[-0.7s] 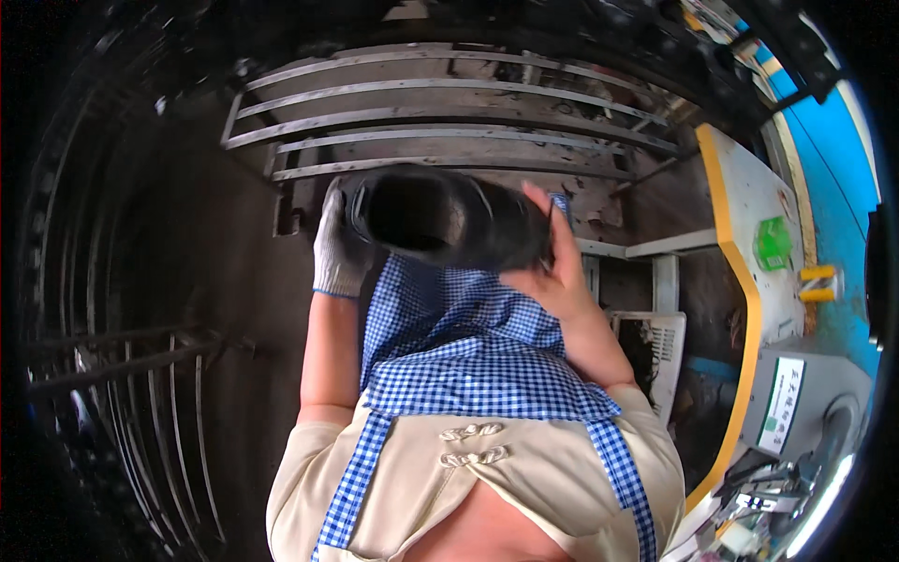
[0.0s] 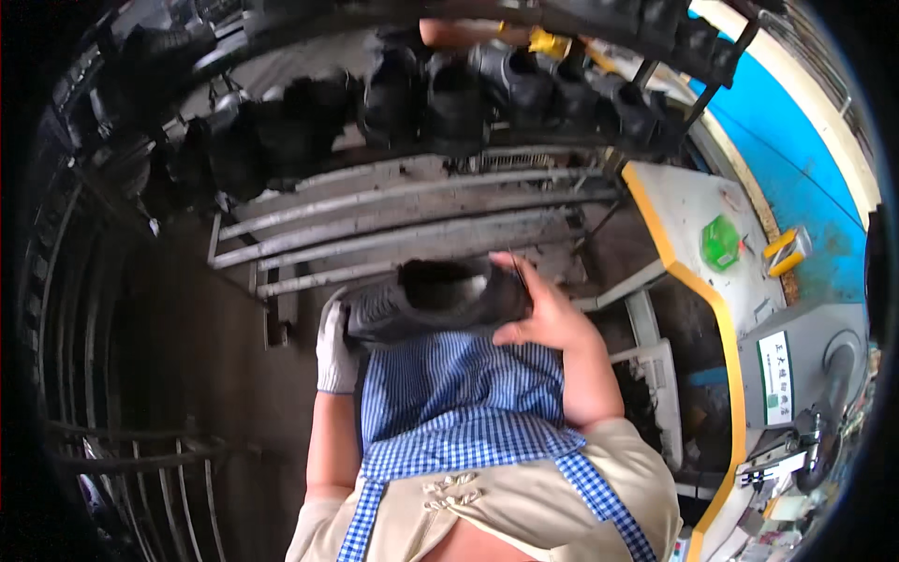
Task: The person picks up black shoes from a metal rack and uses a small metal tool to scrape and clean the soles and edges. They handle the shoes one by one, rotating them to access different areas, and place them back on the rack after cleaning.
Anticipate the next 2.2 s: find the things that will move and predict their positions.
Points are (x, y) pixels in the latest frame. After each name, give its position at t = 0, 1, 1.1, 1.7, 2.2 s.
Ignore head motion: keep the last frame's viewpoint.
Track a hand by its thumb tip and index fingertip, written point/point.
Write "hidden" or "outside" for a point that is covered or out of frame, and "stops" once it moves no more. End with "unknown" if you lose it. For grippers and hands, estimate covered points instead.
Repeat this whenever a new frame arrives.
black leather shoe: (438, 301) outside outside outside outside
left hand: (331, 303)/(345, 288) (398, 354)/(410, 336) (404, 356)/(413, 337) (418, 362)/(430, 345) (420, 365)/(429, 347)
right hand: (491, 342)/(498, 258) outside/(578, 8) (526, 1)/(574, 10) (384, 14)/outside (387, 6)/outside

